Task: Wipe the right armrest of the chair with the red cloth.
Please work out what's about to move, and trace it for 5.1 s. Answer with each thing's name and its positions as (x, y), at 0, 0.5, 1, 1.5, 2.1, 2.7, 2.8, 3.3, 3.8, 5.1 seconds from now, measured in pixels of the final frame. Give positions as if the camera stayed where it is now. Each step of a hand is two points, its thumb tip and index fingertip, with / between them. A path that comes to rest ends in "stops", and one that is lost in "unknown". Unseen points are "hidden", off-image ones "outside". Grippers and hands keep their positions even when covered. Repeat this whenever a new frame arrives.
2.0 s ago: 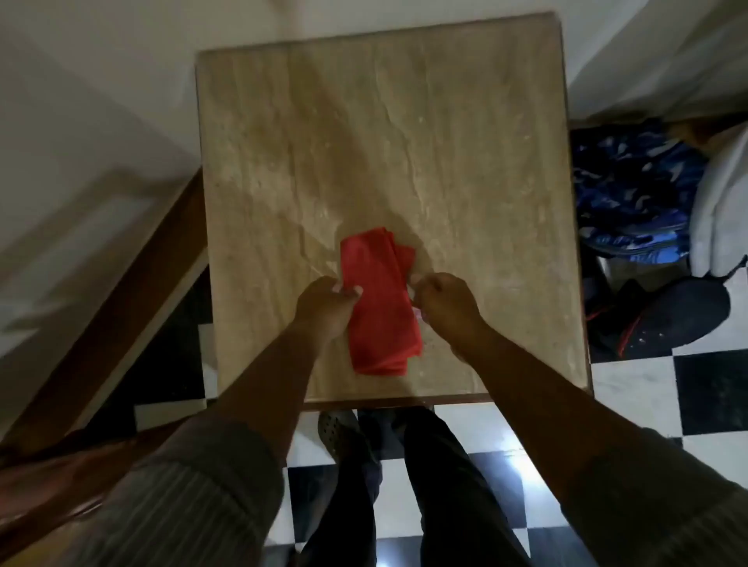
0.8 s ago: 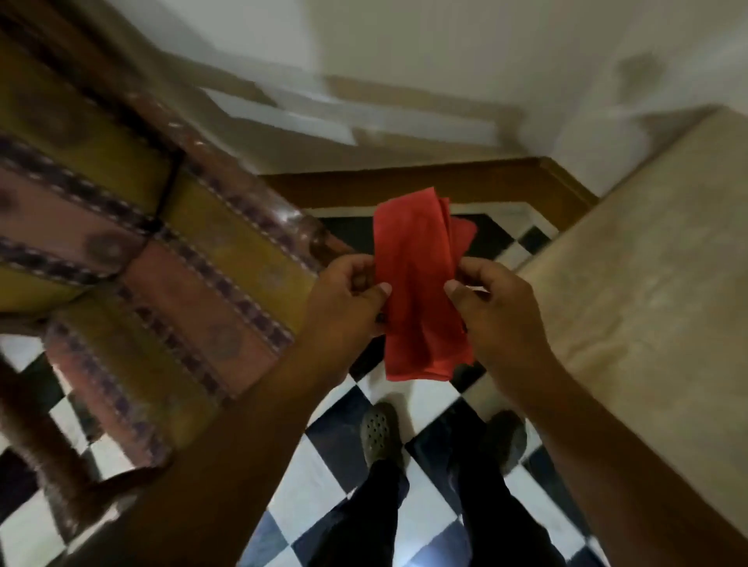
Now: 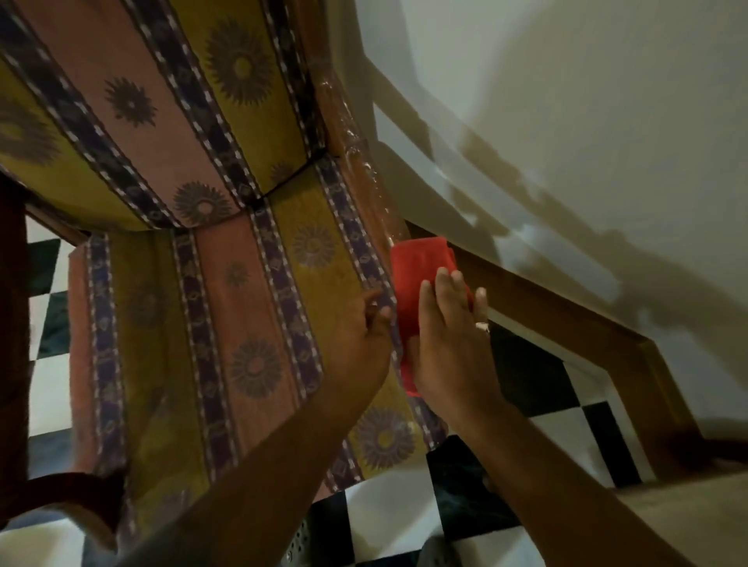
red cloth: (428, 313) (416, 308) (406, 287) (396, 262) (383, 233) (360, 177) (360, 175) (347, 142) (340, 130) (339, 116)
left hand: (385, 307)/(384, 287) (344, 328)/(339, 277) (339, 330)/(326, 275) (340, 330)/(327, 278) (340, 332)/(330, 284) (302, 284)/(304, 230) (302, 283)/(303, 229) (303, 280)/(304, 232) stops
right hand: (406, 333)/(430, 284) (392, 303)/(392, 256) (384, 271)/(393, 224) (370, 224)/(399, 186) (357, 210)/(371, 164) (327, 156)/(335, 117) (332, 150)/(346, 114) (316, 124)/(316, 89) (309, 117)/(311, 81) (305, 103)/(302, 61)

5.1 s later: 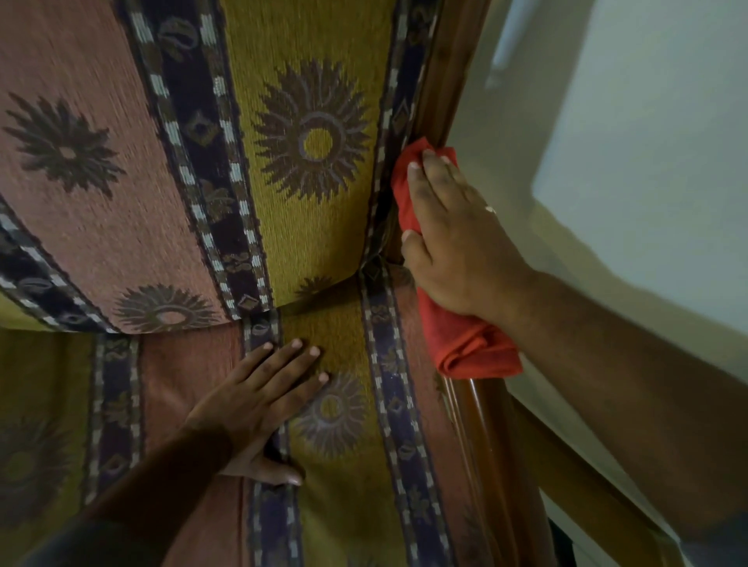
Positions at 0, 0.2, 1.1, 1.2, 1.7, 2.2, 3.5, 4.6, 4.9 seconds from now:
red cloth: (450, 261) (468, 325) (458, 285) (460, 297) (455, 303) (484, 385) (478, 354) (486, 415) (518, 516)
left hand: (306, 481)/(319, 374) (308, 482)/(322, 372) (308, 478)/(320, 371) (308, 479)/(320, 370) (314, 475)/(315, 365) (318, 474)/(317, 366) (324, 481)/(316, 370) (338, 478)/(318, 368) (343, 480)/(318, 365)
right hand: (404, 224)/(417, 157) (424, 287)/(436, 217) (417, 247)/(435, 180) (421, 268)/(440, 198) (414, 282)/(430, 207) (424, 346)/(462, 263) (428, 323)/(454, 242) (439, 377)/(449, 300) (470, 473)/(483, 385)

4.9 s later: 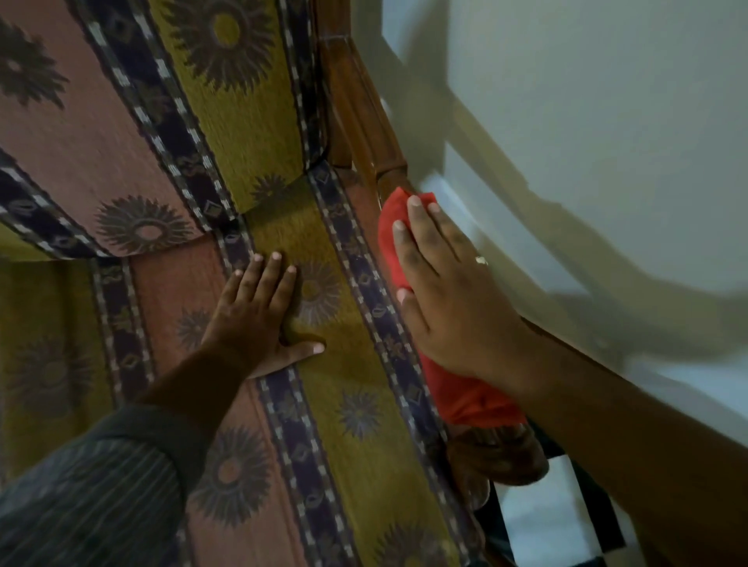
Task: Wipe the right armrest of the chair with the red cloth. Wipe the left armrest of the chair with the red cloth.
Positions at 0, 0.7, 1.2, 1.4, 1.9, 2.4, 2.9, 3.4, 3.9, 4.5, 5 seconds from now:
red cloth: (443, 309) (460, 349) (473, 389) (484, 405) (487, 397) outside outside outside outside outside outside
left hand: (323, 341)/(287, 263) (330, 362)/(296, 283) (334, 364)/(292, 302) (339, 376)/(297, 326) (459, 377)/(458, 416) outside outside outside outside outside outside
right hand: (403, 287)/(404, 221) (412, 308)/(420, 240) (433, 362)/(435, 294) (449, 365)/(462, 294) (513, 323)/(513, 309) (75, 467)/(121, 371) outside outside (56, 518)/(72, 431) (59, 519)/(68, 429) (62, 515)/(70, 425)

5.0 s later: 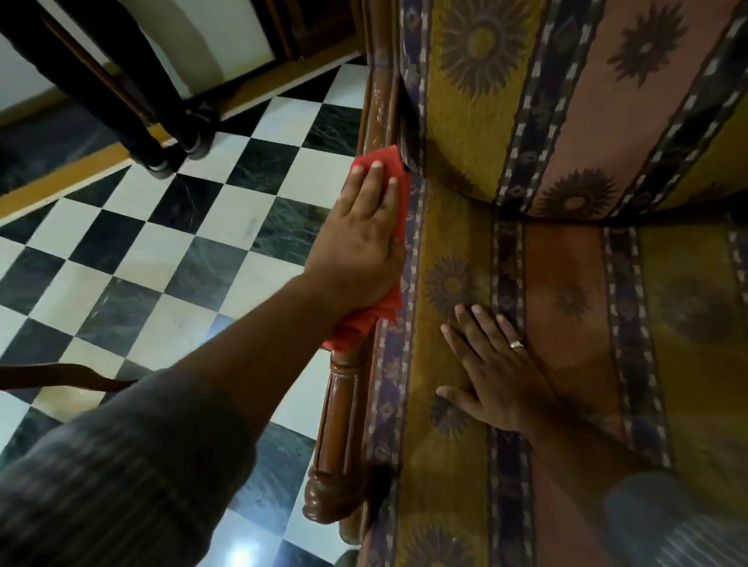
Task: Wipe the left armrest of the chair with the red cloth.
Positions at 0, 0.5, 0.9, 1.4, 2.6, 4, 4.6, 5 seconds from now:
red cloth: (369, 249) (365, 298) (366, 291) (351, 366) (372, 219) (387, 134) (379, 163) (390, 152)
left hand: (401, 233)/(387, 174) (401, 285)/(385, 224) (405, 287)/(388, 221) (382, 353)/(372, 290) (407, 207)/(401, 151) (423, 117)/(387, 51) (420, 149)/(387, 89) (426, 105)/(389, 62)
right hand: (439, 387)/(449, 325) (440, 387)/(449, 323) (438, 387)/(451, 325) (437, 389)/(447, 325) (422, 331)/(431, 270) (415, 301)/(427, 242) stops

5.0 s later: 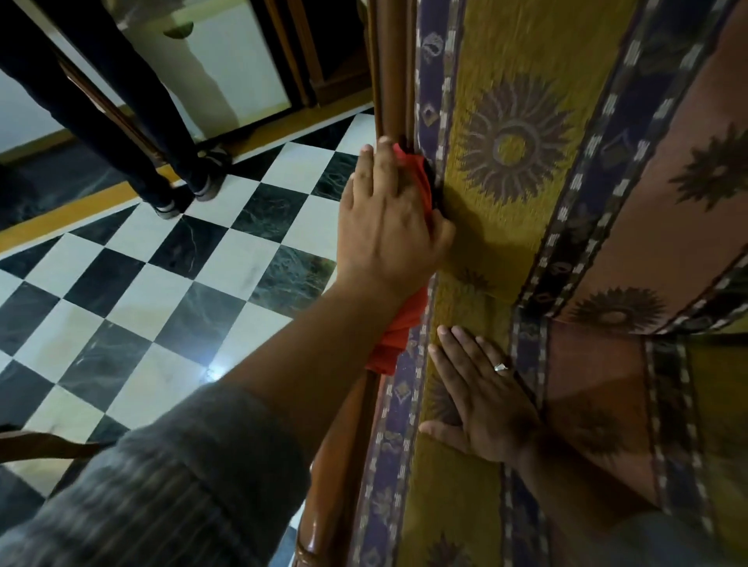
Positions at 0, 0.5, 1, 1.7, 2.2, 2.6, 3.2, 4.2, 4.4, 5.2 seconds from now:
red cloth: (395, 260) (393, 252) (381, 272) (380, 261) (377, 295) (373, 323) (365, 376) (334, 545) (334, 535) outside
left hand: (440, 214)/(398, 159) (454, 219)/(392, 154) (446, 264)/(418, 171) (457, 256)/(416, 167) (465, 314)/(408, 203) (458, 343)/(397, 227) (405, 350)/(393, 275) (394, 498)/(383, 400) (396, 508)/(382, 405) (287, 534)/(287, 563)
right hand: (420, 424)/(436, 344) (419, 422)/(436, 342) (419, 423)/(435, 343) (420, 424)/(437, 345) (421, 423)/(435, 342) (421, 422)/(436, 343) (420, 426)/(437, 346) (428, 491)/(456, 399) (421, 520)/(459, 426) (358, 531)/(374, 505)

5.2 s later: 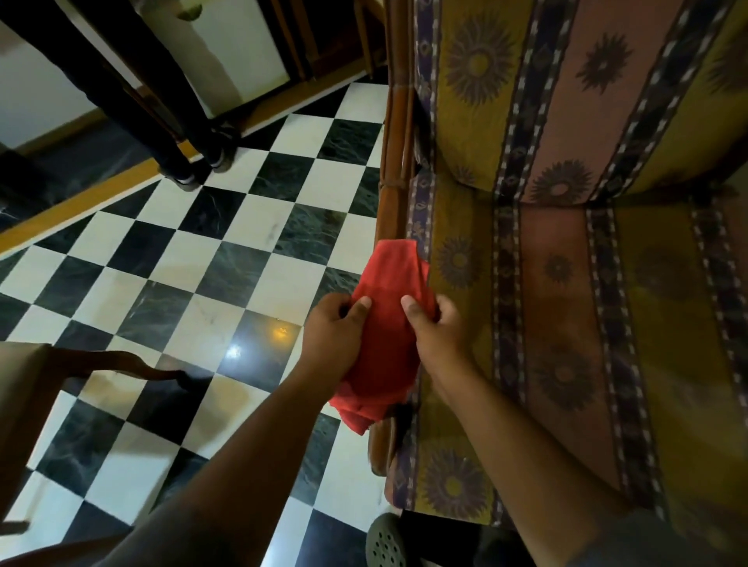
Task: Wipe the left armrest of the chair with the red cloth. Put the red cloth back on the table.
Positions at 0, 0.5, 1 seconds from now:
red cloth: (386, 333) (562, 409) outside
left hand: (365, 293)/(366, 308) (527, 359)/(543, 370) outside
right hand: (404, 294)/(410, 297) (628, 407)/(664, 347) outside

